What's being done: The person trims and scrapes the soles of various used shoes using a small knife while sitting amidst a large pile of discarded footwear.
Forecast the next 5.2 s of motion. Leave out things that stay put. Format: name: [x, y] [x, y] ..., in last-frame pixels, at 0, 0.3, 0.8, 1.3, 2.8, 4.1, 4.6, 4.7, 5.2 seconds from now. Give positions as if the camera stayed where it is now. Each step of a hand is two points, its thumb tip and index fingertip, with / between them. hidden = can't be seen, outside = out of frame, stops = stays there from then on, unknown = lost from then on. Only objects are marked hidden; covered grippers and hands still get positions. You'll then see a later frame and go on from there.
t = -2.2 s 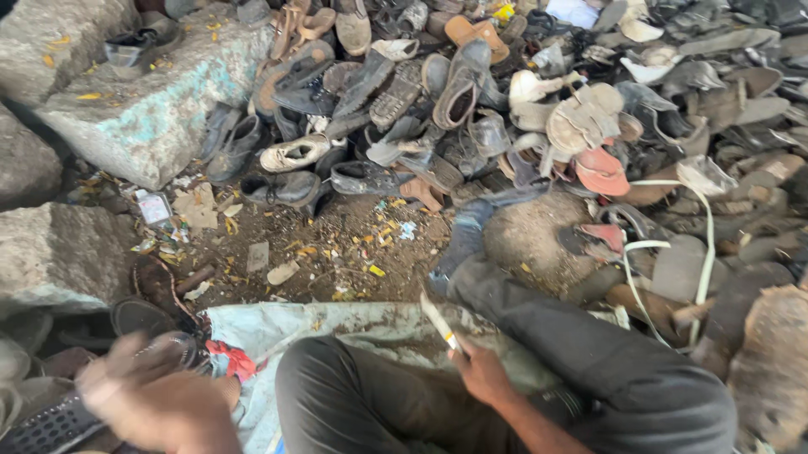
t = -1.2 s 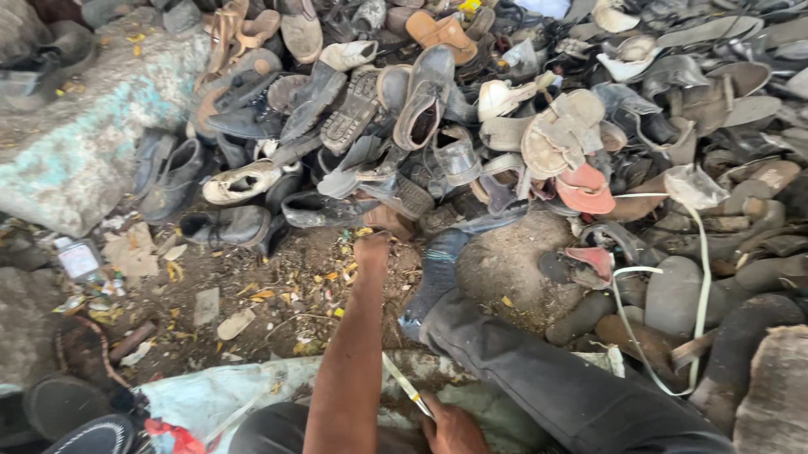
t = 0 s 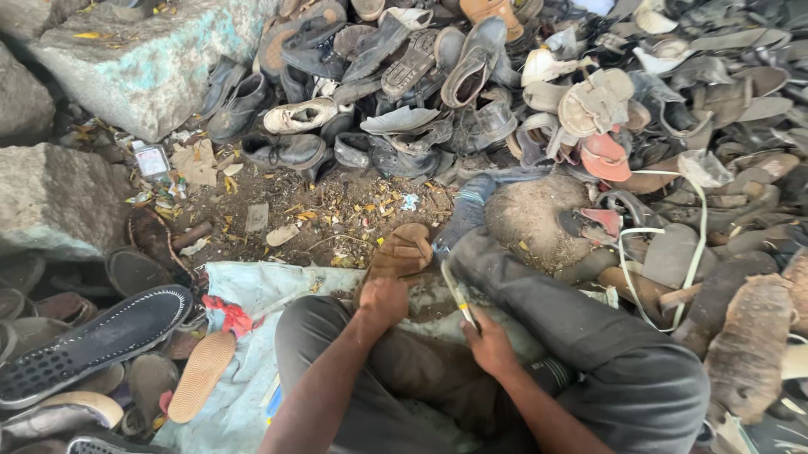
small knife with yellow band: [462, 304] [475, 297] [468, 296] [462, 289] [450, 279] [438, 285] [438, 308] [433, 310] [423, 269]
brown leather sandal: [398, 259] [405, 273] [392, 277] [403, 283] [402, 292] [402, 295] [408, 286] [407, 277] [399, 283]
left hand: [400, 298]/[398, 299] [425, 279]/[414, 254] [440, 258]/[426, 230] [439, 263]/[428, 247] [431, 264]/[423, 249] [422, 264]/[420, 258] [410, 248]/[407, 242] [400, 239]/[401, 240] [386, 229]/[381, 232]
right hand: [463, 325]/[467, 308] [473, 321]/[478, 304] [466, 321]/[474, 300] [462, 307]/[464, 298] [452, 289]/[452, 277] [444, 299]/[442, 290] [440, 320]/[443, 317] [439, 324]/[439, 317] [428, 281]/[428, 270]

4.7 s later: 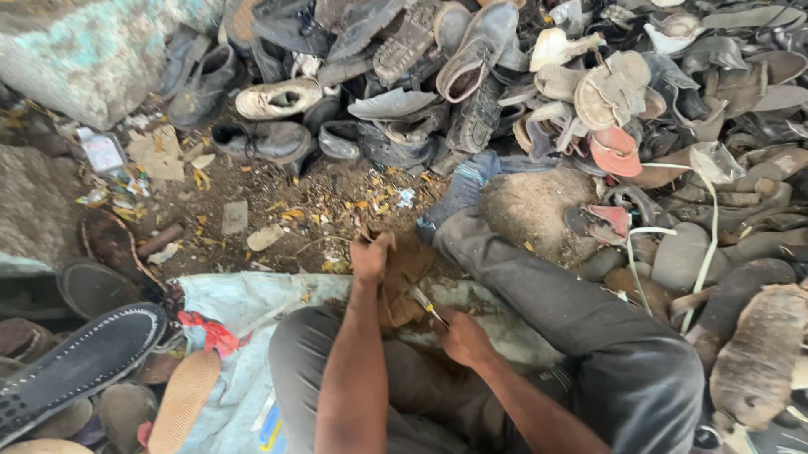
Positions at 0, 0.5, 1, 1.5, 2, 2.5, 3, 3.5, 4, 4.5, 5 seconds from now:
small knife with yellow band: [428, 306] [417, 263] [426, 282] [429, 281] [412, 287] [449, 270] [429, 282] [426, 288] [438, 275] [433, 286] [426, 299]
brown leather sandal: [404, 280] [394, 283] [415, 281] [414, 284] [411, 270] [416, 277] [403, 254] [411, 251] [414, 251] [413, 257] [408, 263]
left hand: [393, 234]/[395, 234] [377, 221]/[371, 223] [392, 232]/[390, 231] [390, 234]/[388, 237] [377, 233]/[378, 224] [433, 278]/[433, 261] [387, 258]/[371, 259] [408, 265]/[398, 265] [423, 270]/[415, 268] [420, 266]/[411, 266] [408, 263]/[399, 260]
right hand: [435, 321]/[435, 313] [422, 276]/[422, 264] [431, 294]/[429, 279] [433, 291]/[434, 280] [419, 300]/[418, 295] [446, 276]/[449, 260] [429, 294]/[430, 283] [424, 297]/[427, 280] [437, 283]/[436, 272] [434, 295]/[435, 283] [425, 310]/[427, 304]

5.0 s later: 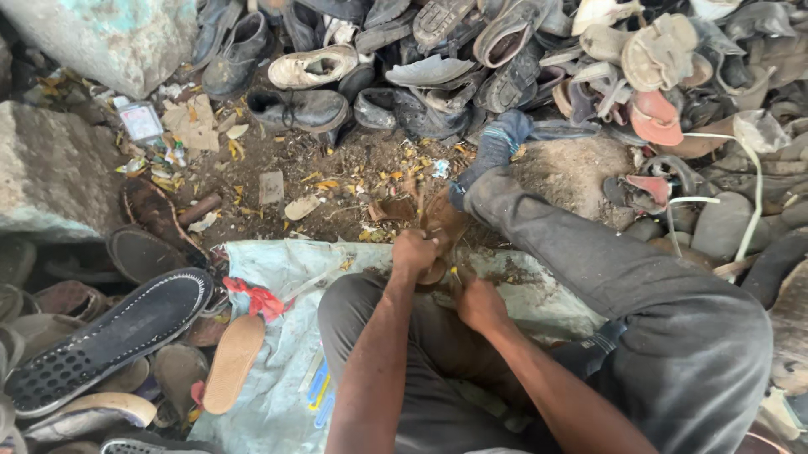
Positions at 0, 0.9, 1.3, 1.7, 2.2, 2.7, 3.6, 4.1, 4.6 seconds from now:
small knife with yellow band: [454, 272] [432, 244] [443, 262] [441, 276] [432, 296] [467, 310] [462, 289] [467, 274] [457, 286]
brown leather sandal: [438, 236] [433, 241] [436, 238] [437, 237] [434, 239] [434, 239] [422, 231] [374, 242] hidden
left hand: [436, 237]/[426, 235] [413, 231]/[400, 232] [420, 229]/[407, 232] [414, 223]/[405, 232] [355, 196]/[346, 200] [390, 194]/[381, 205] [430, 257]/[397, 228] [365, 272]/[349, 248] unknown
right hand: [454, 283]/[456, 278] [431, 249]/[427, 243] [445, 273]/[442, 262] [448, 291]/[444, 280] [444, 310]/[439, 289] [478, 332]/[476, 309] [462, 301]/[463, 289] [469, 293]/[471, 274] [461, 304]/[461, 285]

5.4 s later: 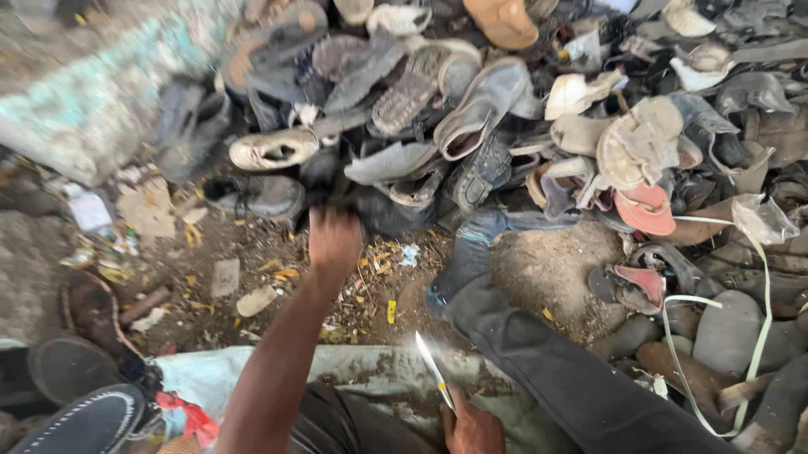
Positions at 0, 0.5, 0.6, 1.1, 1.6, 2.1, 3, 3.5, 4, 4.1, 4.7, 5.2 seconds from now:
small knife with yellow band: [439, 381] [455, 340] [463, 337] [461, 353] [445, 363] [418, 359] [416, 367] [410, 365] [404, 379] [407, 393] [431, 399] [444, 401]
dusty black shoe: [372, 209] [380, 311] [385, 312] [408, 312] [411, 322] [414, 329] [413, 328] [411, 329] [412, 334] [415, 333] [435, 342] [449, 349]
left hand: [353, 236]/[347, 227] [359, 338]/[355, 329] [368, 337]/[364, 332] [407, 318]/[405, 316] [398, 337]/[399, 337] [395, 350]/[396, 349] [398, 350]/[395, 345] [399, 347]/[394, 341] [400, 345]/[395, 338] [402, 345]/[397, 337] [441, 354]/[438, 347] [463, 351]/[458, 345]
right hand: [447, 409]/[450, 381] [455, 365]/[461, 346] [463, 364]/[468, 344] [461, 377]/[465, 357] [455, 391]/[456, 370] [434, 391]/[432, 360] [436, 405]/[432, 364] [411, 376]/[411, 369] [408, 395]/[400, 400] [408, 406]/[401, 412] [421, 421]/[419, 421] [433, 422]/[443, 407]

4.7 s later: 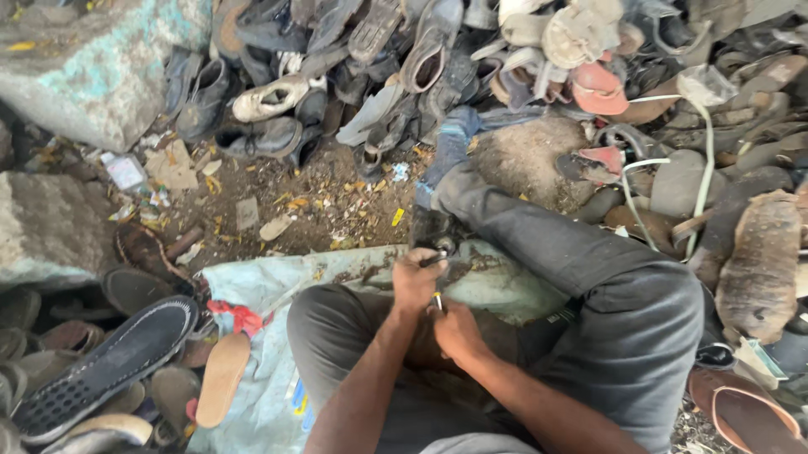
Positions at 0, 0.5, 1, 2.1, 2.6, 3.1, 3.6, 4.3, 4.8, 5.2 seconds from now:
small knife with yellow band: [438, 298] [450, 299] [456, 313] [472, 301] [435, 303] [443, 292] [435, 284] [469, 262] [497, 270] [503, 261]
dusty black shoe: [432, 238] [445, 241] [453, 245] stops
left hand: [443, 262]/[440, 257] [461, 255]/[457, 251] [467, 253]/[461, 248] [387, 270]/[383, 266] [388, 257]/[387, 250] [414, 234]/[409, 240] [421, 229]/[414, 246] [373, 212]/[408, 229] [368, 235]/[418, 221] [418, 208]/[449, 191]
right hand: [431, 315]/[430, 318] [443, 315]/[450, 305] [448, 322]/[456, 309] [471, 320]/[477, 312] [446, 323]/[459, 331] [449, 308]/[461, 314] [441, 302]/[447, 294] [471, 286]/[475, 274] [500, 296]/[497, 287] [504, 284]/[496, 278]

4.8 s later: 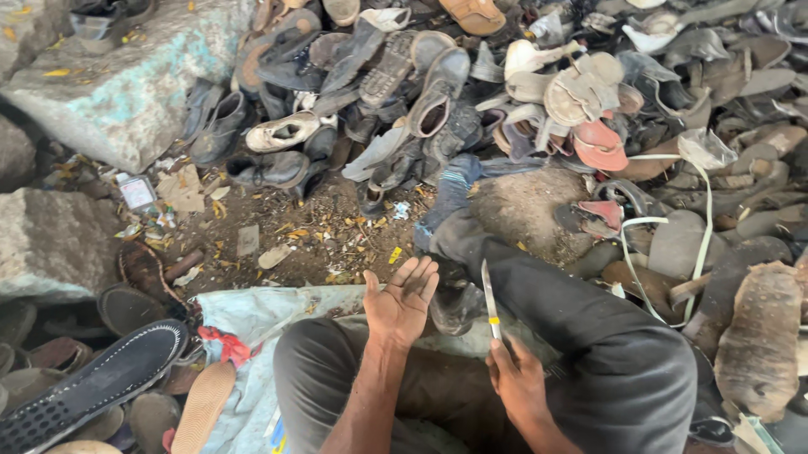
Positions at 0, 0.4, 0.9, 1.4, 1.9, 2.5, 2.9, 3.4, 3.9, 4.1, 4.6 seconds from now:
small knife with yellow band: [492, 315] [499, 306] [478, 304] [480, 273] [476, 301] [495, 336] [460, 348] [438, 354] [480, 378] [479, 377] [454, 347]
left hand: [364, 271]/[416, 260] [416, 247]/[448, 233] [370, 252]/[377, 255] [646, 116]/[633, 109] [442, 307]/[429, 277] [457, 318]/[441, 308] [467, 322]/[457, 306] [476, 300]/[468, 302] [477, 317]/[460, 309] [473, 314]/[472, 310] [478, 307]/[470, 301]
right hand: [494, 343]/[491, 333] [498, 330]/[491, 323] [477, 328]/[467, 322] [482, 328]/[474, 322] [476, 323]/[468, 321] [495, 357]/[492, 355] [452, 367]/[453, 371] [429, 374]/[427, 375] [469, 396]/[464, 393] [464, 392]/[459, 389] [441, 353]/[442, 355]

